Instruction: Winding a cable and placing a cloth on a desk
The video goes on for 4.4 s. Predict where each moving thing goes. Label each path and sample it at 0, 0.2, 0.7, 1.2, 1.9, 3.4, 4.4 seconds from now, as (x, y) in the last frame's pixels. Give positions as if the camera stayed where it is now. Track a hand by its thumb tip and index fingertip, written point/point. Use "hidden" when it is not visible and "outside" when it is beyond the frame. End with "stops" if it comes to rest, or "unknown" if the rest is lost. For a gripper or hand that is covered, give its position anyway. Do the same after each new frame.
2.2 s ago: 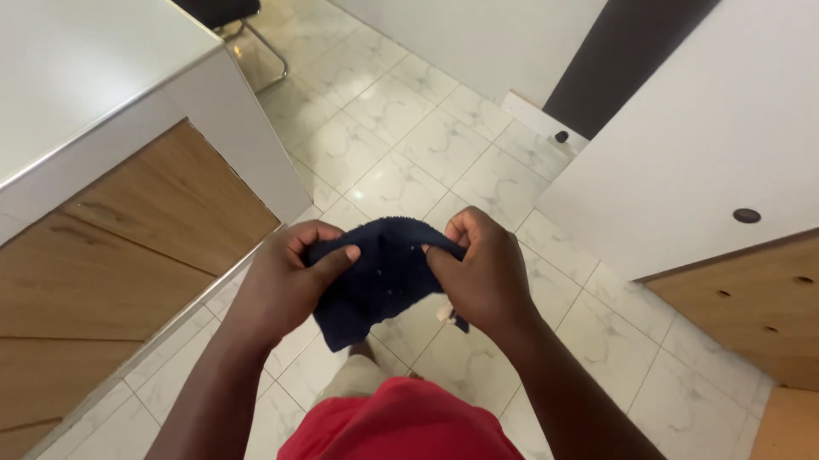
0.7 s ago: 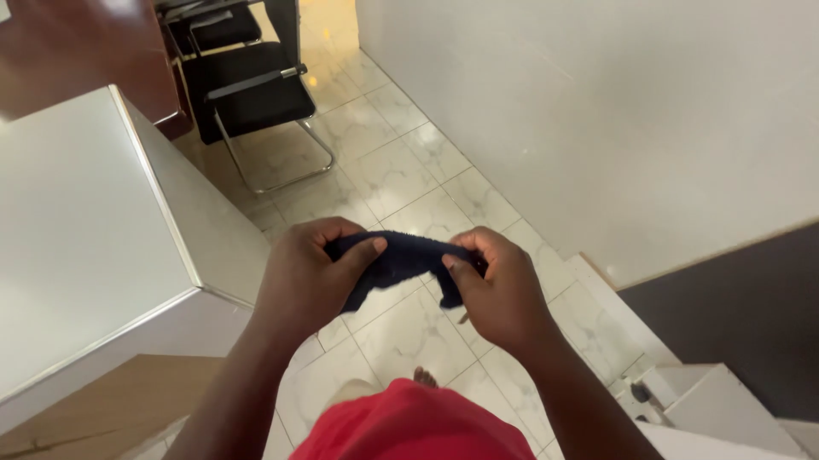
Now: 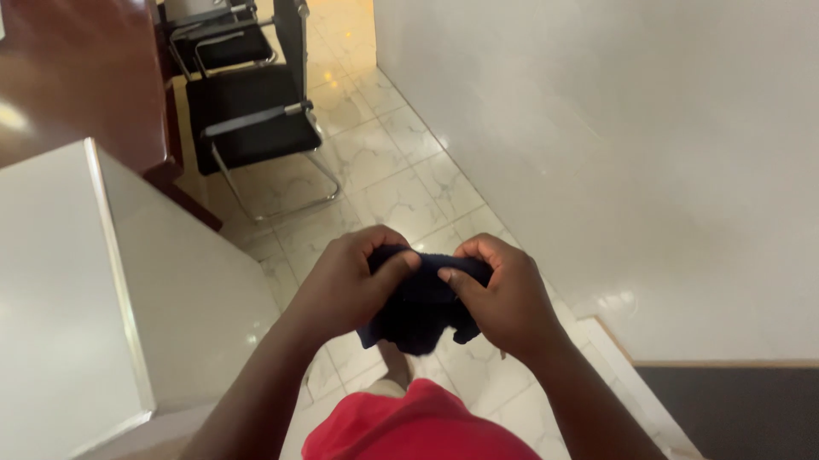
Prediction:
dark navy cloth: (420, 300) (422, 211) (405, 131) (389, 27) outside outside outside
left hand: (410, 257)/(411, 255) (418, 223)/(410, 215) (383, 110)/(396, 101) (381, 15)/(382, 23) outside outside outside
right hand: (447, 277)/(451, 273) (439, 214)/(447, 213) (417, 124)/(415, 120) (404, 24)/(401, 25) outside outside outside

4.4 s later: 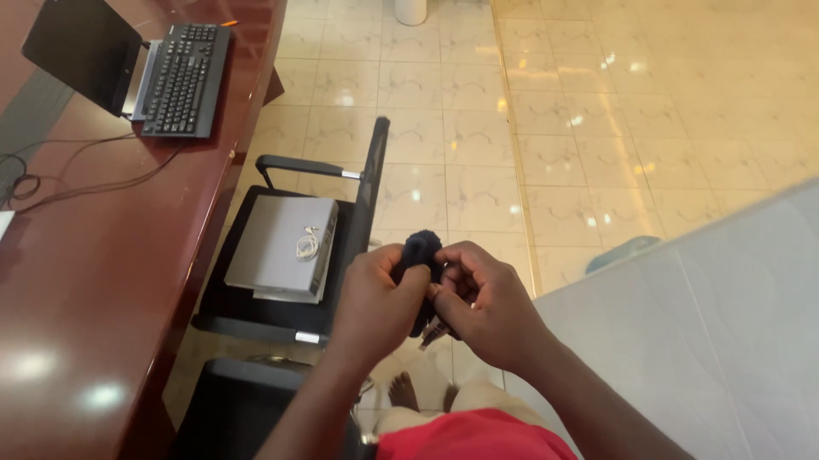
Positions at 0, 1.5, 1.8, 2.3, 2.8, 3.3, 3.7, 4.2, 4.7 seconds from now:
dark navy cloth: (422, 266) outside outside outside outside outside outside outside outside
left hand: (417, 274)/(429, 289) outside outside outside outside outside outside outside outside
right hand: (436, 289)/(433, 268) outside outside outside outside outside outside outside outside

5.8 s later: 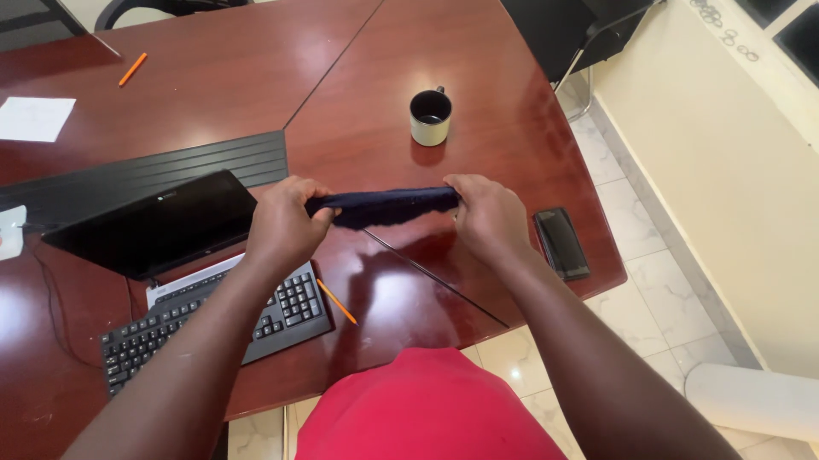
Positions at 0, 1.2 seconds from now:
dark navy cloth: (384, 206) (405, 271)
left hand: (333, 210)/(331, 196) (380, 328)/(354, 298)
right hand: (462, 198)/(445, 185) (464, 316)/(479, 276)

